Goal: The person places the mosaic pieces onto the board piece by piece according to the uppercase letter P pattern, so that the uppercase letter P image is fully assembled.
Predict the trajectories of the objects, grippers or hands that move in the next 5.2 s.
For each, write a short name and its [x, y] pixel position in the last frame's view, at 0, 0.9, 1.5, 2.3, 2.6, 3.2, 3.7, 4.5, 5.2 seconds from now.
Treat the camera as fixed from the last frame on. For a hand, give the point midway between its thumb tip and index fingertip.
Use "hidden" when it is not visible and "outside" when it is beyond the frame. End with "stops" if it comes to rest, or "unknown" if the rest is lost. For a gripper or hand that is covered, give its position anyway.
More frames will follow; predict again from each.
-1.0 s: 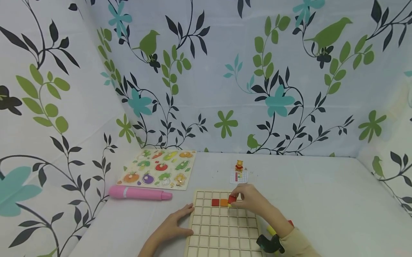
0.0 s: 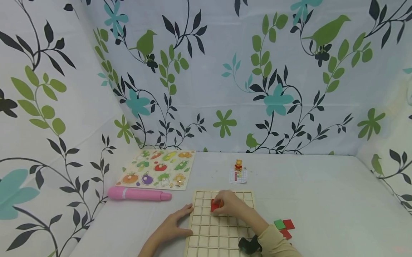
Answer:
right hand: [210, 208] [210, 211] [210, 211] [210, 208] [216, 204] [242, 201] [264, 202] [272, 213] [278, 214]

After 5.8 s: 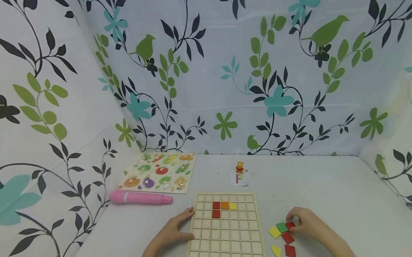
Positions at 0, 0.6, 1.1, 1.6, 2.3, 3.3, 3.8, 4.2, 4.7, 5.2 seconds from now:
red square mosaic tile: [290, 226] [291, 226] [291, 224] [290, 221] [281, 215] [257, 207] [242, 204] [235, 206] [225, 210] [219, 215]
right hand: [282, 225] [283, 227] [282, 224] [281, 221] [272, 216] [249, 208] [236, 206] [228, 208] [219, 212] [213, 217]

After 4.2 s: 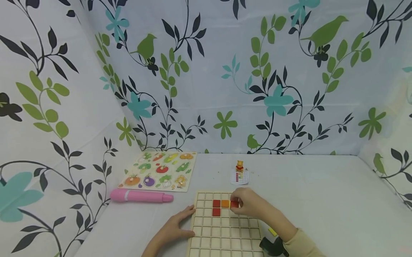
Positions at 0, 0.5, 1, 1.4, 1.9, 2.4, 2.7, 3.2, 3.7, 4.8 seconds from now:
red square mosaic tile: [235, 204] [225, 208] [219, 213] [217, 217] [216, 220] stops
right hand: [228, 206] [219, 210] [213, 215] [212, 219] [211, 221] [210, 221] [210, 221] [213, 220] [228, 216] [273, 223]

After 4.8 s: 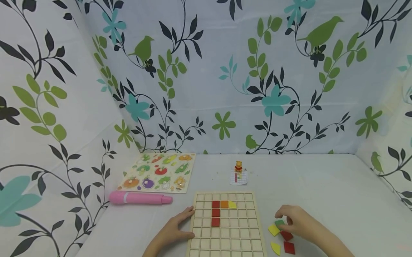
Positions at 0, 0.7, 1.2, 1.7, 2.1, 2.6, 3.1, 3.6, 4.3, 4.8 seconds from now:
red square mosaic tile: [286, 236] [286, 235] [286, 235] [288, 234] [283, 228] [266, 222] [252, 212] [241, 213] [219, 221] [216, 226]
right hand: [272, 222] [280, 236] [282, 236] [282, 235] [276, 229] [261, 223] [248, 214] [236, 215] [215, 222] [211, 227]

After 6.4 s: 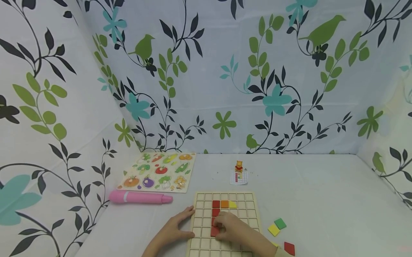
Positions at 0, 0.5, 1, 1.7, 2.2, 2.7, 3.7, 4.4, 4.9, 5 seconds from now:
right hand: [211, 232] [210, 232] [210, 232] [210, 232] [212, 230] [216, 227] [260, 220] [274, 231] [275, 236] [275, 237]

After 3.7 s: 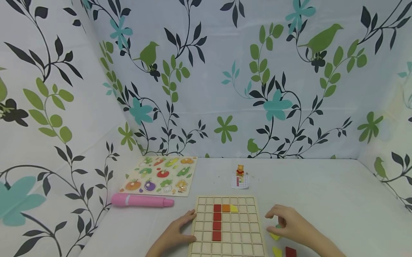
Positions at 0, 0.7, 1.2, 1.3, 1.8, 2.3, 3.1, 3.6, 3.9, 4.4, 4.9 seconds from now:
red square mosaic tile: [291, 252] [291, 252] [291, 252] [291, 252] [291, 252] [291, 250] [291, 248] [290, 241] [285, 236] [271, 229] [256, 226]
right hand: [262, 223] [276, 234] [277, 239] [277, 241] [279, 245] [281, 246] [282, 249] [281, 243] [276, 237] [264, 231] [249, 227]

